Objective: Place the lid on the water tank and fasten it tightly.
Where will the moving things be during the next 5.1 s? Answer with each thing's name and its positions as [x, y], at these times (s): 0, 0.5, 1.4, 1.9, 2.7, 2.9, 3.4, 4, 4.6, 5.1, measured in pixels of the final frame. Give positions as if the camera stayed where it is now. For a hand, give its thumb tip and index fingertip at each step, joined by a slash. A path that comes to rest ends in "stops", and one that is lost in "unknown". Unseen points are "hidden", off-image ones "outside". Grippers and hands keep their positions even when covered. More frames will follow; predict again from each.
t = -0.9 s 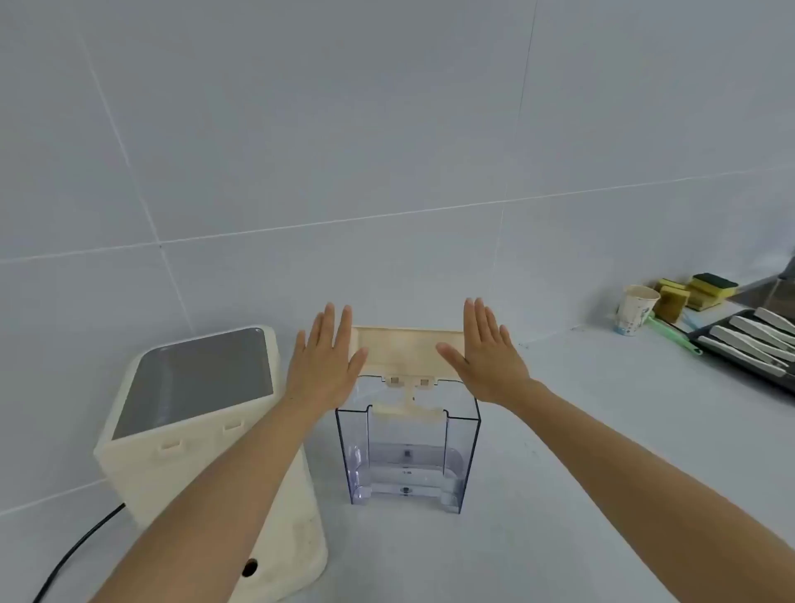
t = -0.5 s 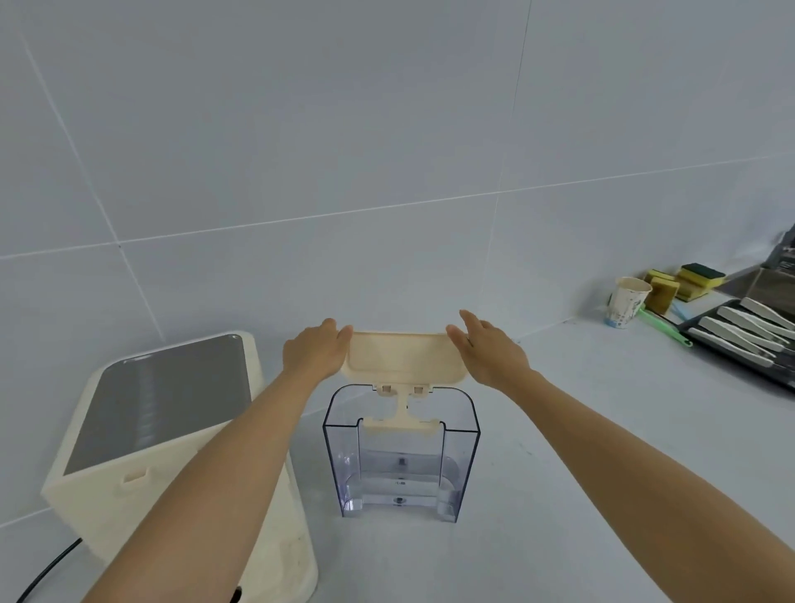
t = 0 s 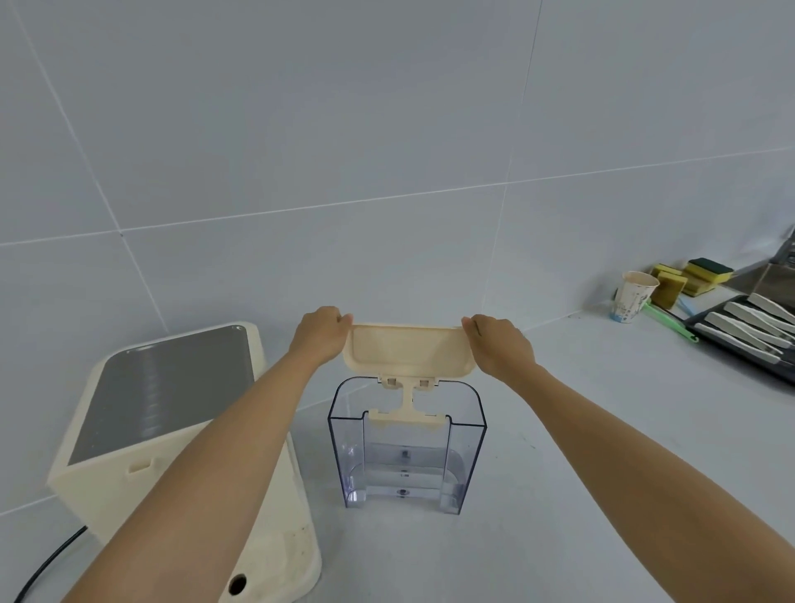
cream plastic tank lid: [407, 349] [403, 373] [406, 399] [404, 396] [435, 413] [440, 414] [434, 401] [437, 409] stops
clear plastic water tank: [406, 453] [406, 453] [406, 453] [407, 459] [438, 488] [441, 491] [442, 512] [433, 541] [435, 476] [429, 474]
left hand: [344, 313]/[334, 333] [334, 352]/[331, 371] [342, 396]/[331, 379] [374, 404]/[338, 425] [412, 371]/[401, 372] [422, 373]/[413, 370] [486, 450]/[454, 404] [470, 507]/[454, 461] [413, 442]/[402, 385] [398, 442]/[385, 373]
right hand: [471, 314]/[477, 342] [473, 353]/[484, 378] [462, 398]/[465, 375] [437, 381]/[448, 373] [442, 434]/[473, 454] [446, 441]/[483, 462] [411, 366]/[414, 343] [409, 372]/[413, 354] [464, 364]/[484, 365] [488, 391]/[498, 388]

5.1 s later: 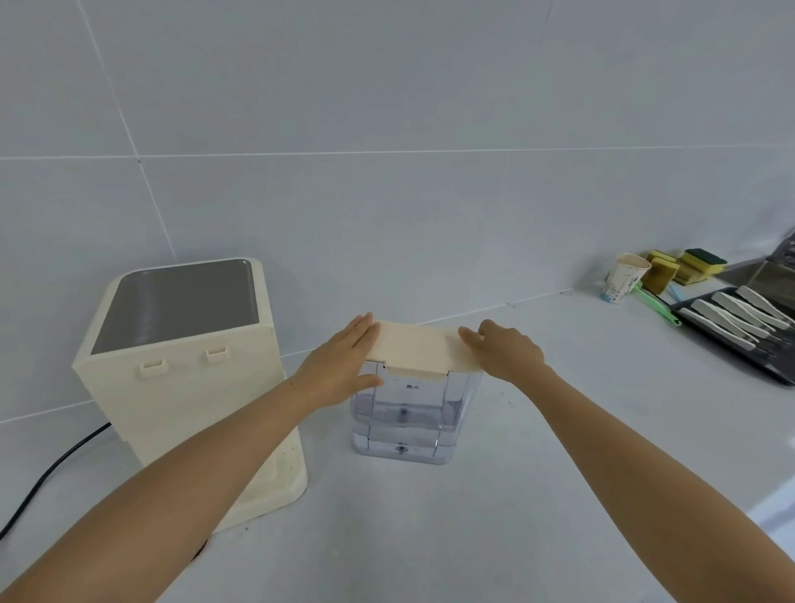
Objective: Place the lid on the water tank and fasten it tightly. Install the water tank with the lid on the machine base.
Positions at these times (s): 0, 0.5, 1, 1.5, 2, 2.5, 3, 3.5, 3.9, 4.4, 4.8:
cream plastic tank lid: [420, 347] [417, 346] [417, 347] [357, 293] [294, 251] [189, 273] [179, 292] [178, 320] [188, 344] [192, 363] [195, 364]
clear plastic water tank: [410, 410] [408, 410] [408, 410] [354, 373] [301, 358] [201, 382] [193, 394] [193, 412] [201, 430] [204, 445] [208, 447]
left hand: [384, 372]/[376, 312] [382, 408]/[343, 336] [381, 405]/[361, 350] [322, 372]/[291, 323] [253, 367]/[240, 310] [157, 397]/[112, 331] [135, 414]/[87, 335] [136, 432]/[117, 374] [149, 450]/[123, 400] [153, 462]/[121, 415] [153, 466]/[135, 415]
right hand: [469, 335]/[480, 336] [443, 403]/[463, 345] [435, 416]/[456, 375] [391, 374]/[407, 344] [347, 351]/[359, 319] [248, 371]/[280, 329] [232, 392]/[252, 347] [232, 411]/[253, 363] [239, 429]/[255, 382] [242, 444]/[260, 393] [246, 449]/[263, 396]

